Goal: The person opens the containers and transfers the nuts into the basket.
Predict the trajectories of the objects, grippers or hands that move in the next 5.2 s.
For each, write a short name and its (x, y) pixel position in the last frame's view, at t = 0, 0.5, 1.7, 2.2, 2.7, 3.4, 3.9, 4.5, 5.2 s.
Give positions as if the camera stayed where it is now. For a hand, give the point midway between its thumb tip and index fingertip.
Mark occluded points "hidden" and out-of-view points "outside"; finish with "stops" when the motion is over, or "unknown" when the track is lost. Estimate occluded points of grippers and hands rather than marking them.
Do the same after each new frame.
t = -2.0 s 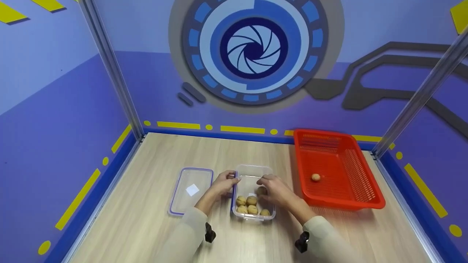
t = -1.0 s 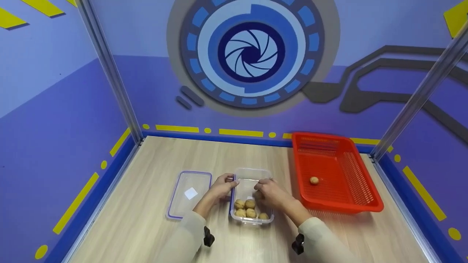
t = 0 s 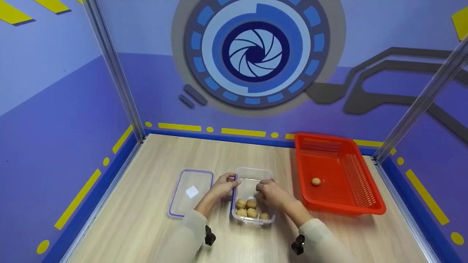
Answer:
walnut: (260, 195) (260, 195) (288, 168) (304, 169) (310, 171) (309, 175) (309, 176) (309, 190) (309, 190)
right hand: (260, 195) (260, 194) (289, 170) (307, 170) (314, 171) (311, 175) (310, 177) (310, 177) (305, 172)

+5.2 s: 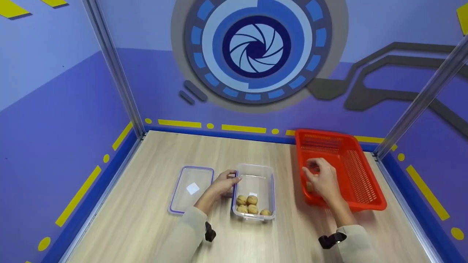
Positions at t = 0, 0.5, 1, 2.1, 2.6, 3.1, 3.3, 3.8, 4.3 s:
right hand: (306, 168) (283, 175) (268, 184) (252, 195) stops

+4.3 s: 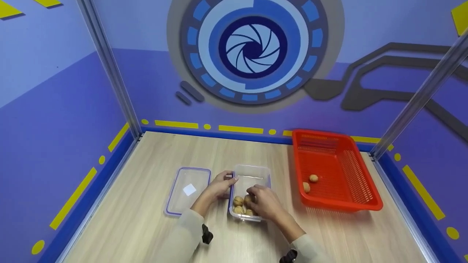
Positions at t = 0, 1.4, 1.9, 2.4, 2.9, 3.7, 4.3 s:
walnut: (249, 199) (261, 180) (281, 168) (296, 161) (306, 162) (305, 168) (307, 171)
right hand: (250, 199) (263, 183) (282, 170) (297, 165) (308, 164) (307, 169) (308, 168)

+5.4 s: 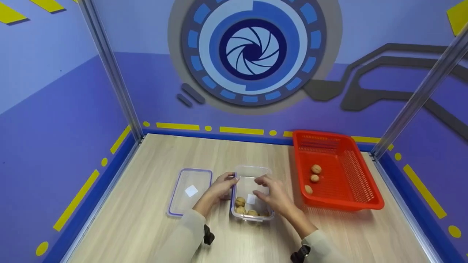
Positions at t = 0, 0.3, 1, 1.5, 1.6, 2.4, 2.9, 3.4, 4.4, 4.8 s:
walnut: (240, 202) (240, 202) (240, 202) (239, 201) (239, 201) (240, 200) (246, 196) (269, 184) (313, 165) (324, 164)
right hand: (256, 189) (247, 196) (241, 202) (241, 202) (241, 201) (241, 202) (248, 199) (271, 186) (315, 167) (326, 166)

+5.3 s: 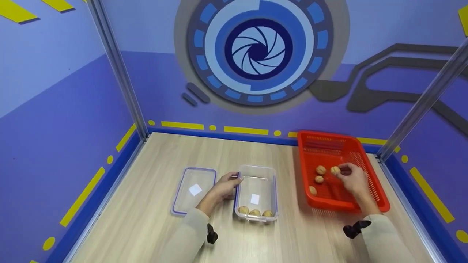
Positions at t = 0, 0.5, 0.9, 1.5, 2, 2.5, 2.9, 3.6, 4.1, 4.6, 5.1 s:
right hand: (337, 172) (337, 173) (335, 171) (302, 167) (279, 174) (262, 190) (251, 200) (245, 209) stops

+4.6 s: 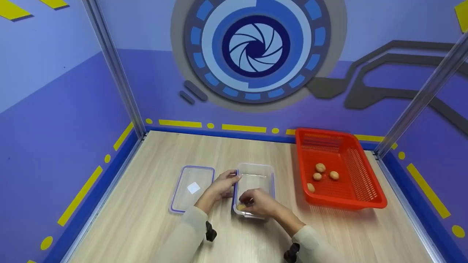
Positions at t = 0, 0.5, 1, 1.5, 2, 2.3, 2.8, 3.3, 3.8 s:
walnut: (241, 207) (242, 206) (242, 204) (243, 201) (255, 189) (265, 181) (284, 169) (306, 159) (321, 157)
right hand: (243, 208) (243, 208) (243, 206) (244, 203) (256, 191) (265, 184) (285, 172) (308, 162) (324, 158)

